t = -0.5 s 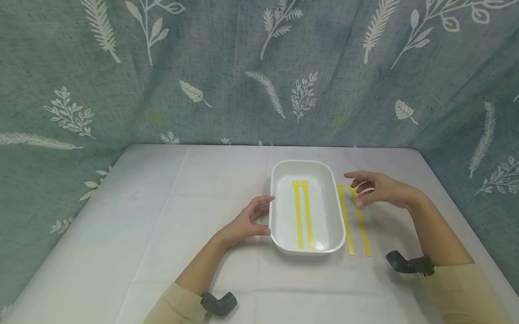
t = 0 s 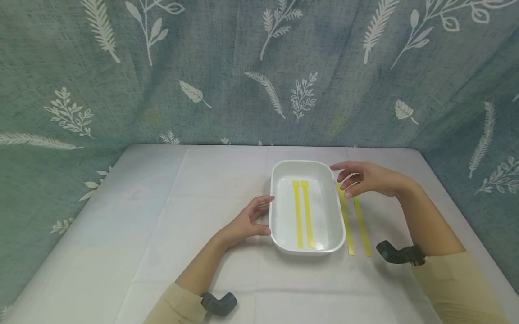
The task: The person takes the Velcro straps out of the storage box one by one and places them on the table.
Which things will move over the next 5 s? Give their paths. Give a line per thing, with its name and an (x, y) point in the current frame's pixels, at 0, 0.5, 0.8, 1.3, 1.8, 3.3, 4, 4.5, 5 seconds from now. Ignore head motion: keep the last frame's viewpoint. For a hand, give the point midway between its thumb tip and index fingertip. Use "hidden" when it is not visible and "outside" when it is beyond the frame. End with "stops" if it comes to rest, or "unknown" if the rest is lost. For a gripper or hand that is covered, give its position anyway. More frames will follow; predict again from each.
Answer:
yellow Velcro strap: (298, 214) (298, 214) (298, 214) (298, 214) (298, 214) (282, 210) (286, 199) (288, 188) (300, 176)
right hand: (327, 182) (308, 176) (297, 177) (287, 184) (283, 188) (272, 186) (269, 171) (269, 168) (285, 157)

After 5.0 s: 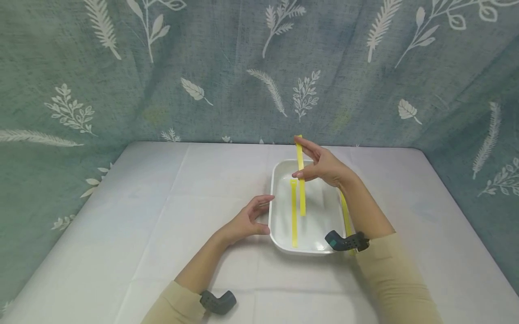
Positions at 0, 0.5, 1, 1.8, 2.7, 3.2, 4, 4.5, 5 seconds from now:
yellow Velcro strap: (302, 176) (323, 173) (343, 178) (380, 199) (381, 219) (380, 220) stops
right hand: (286, 156) (307, 153) (328, 159) (363, 178) (365, 200) (364, 200) (362, 207) (363, 204) (361, 191)

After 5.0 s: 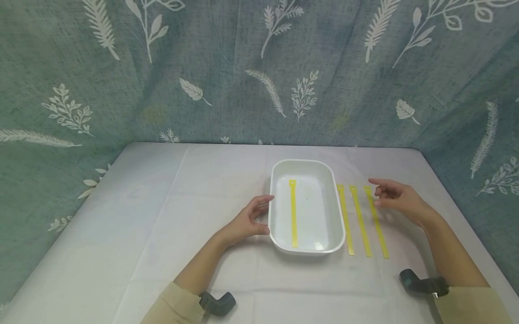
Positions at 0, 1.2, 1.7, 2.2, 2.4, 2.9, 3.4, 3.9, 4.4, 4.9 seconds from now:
right hand: (360, 191) (334, 163) (318, 155) (294, 158) (285, 165) (279, 174) (281, 184) (279, 187) (272, 189) (273, 189)

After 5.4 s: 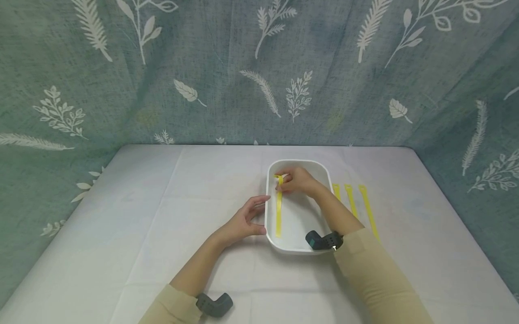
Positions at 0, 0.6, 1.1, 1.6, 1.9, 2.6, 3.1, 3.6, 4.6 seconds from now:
yellow Velcro strap: (279, 206) (278, 196) (282, 192) (280, 190) (282, 188) (284, 179) (298, 171) (321, 165) (372, 171)
right hand: (267, 181) (266, 167) (266, 166) (265, 168) (268, 166) (273, 157) (289, 148) (312, 140) (365, 147)

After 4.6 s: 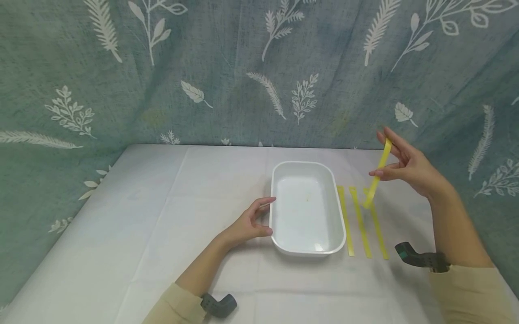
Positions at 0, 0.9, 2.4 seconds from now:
yellow Velcro strap: (378, 174) (401, 217) (394, 224)
right hand: (371, 150) (385, 193) (377, 213)

